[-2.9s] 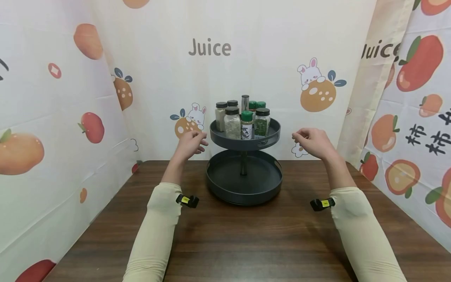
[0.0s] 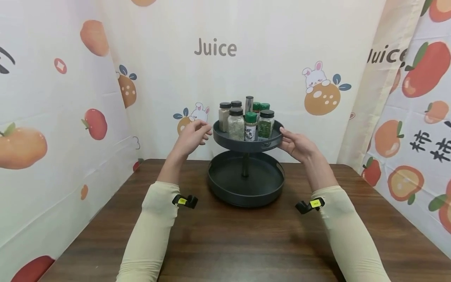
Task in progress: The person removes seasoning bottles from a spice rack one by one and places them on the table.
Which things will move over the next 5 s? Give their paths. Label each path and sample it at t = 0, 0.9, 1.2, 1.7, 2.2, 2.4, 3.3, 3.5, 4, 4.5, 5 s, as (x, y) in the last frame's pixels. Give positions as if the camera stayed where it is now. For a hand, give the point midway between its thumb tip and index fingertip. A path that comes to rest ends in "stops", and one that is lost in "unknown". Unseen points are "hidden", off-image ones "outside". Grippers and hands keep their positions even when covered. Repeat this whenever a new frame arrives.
black-capped jar of pale seasoning: (236, 125) (236, 125) (236, 125) (236, 125) (236, 125) (236, 126) (236, 125) (236, 123) (240, 114) (246, 118) (250, 133)
left hand: (211, 125) (224, 120) (231, 114) (238, 116) (241, 116) (242, 119) (242, 123) (242, 119) (247, 111) (254, 115) (259, 128)

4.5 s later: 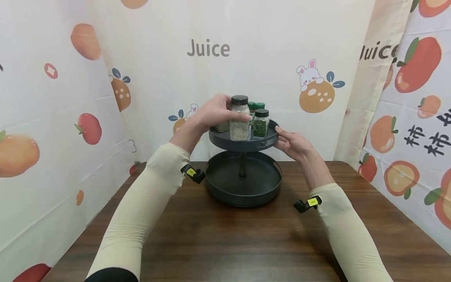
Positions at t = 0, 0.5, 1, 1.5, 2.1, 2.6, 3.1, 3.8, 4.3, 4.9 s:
black-capped jar of pale seasoning: (240, 118) (244, 133) (250, 155) (257, 170) (269, 187) (272, 198) (275, 200) stops
left hand: (247, 115) (253, 128) (259, 152) (265, 166) (277, 184) (282, 195) (284, 199) (285, 201) (285, 201) (281, 199)

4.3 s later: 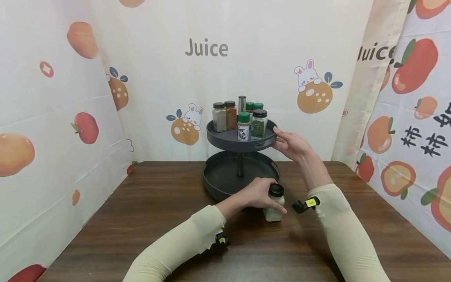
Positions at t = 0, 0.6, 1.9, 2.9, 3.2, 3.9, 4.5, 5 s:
left hand: (283, 201) (279, 199) (250, 154) (243, 145) (242, 137) (242, 131) stops

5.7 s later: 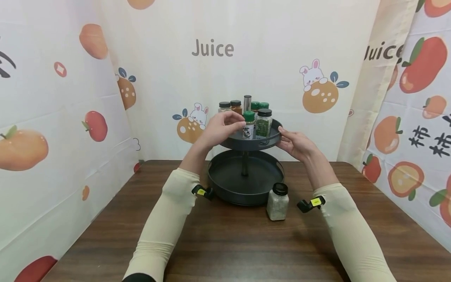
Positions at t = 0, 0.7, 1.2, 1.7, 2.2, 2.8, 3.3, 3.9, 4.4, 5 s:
left hand: (244, 122) (249, 119) (252, 121) (254, 122) (254, 122) (254, 123) (253, 121) (249, 116) stops

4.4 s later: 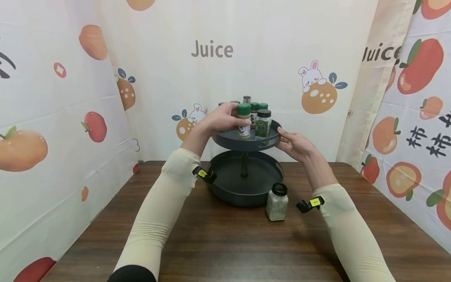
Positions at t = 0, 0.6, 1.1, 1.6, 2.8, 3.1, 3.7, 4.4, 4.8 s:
small green-capped spice bottle: (244, 121) (243, 124) (242, 134) (242, 148) (255, 189) (257, 195) (257, 207) stops
left hand: (249, 117) (248, 119) (248, 128) (249, 144) (262, 189) (263, 195) (262, 208) stops

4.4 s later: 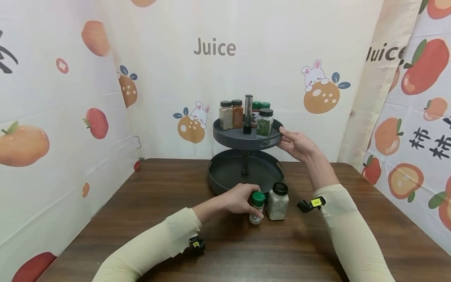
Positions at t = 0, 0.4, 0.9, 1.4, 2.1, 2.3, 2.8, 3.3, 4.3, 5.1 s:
left hand: (262, 210) (262, 210) (262, 210) (262, 211) (262, 210) (262, 210) (263, 210) (264, 210) (263, 196) (255, 163)

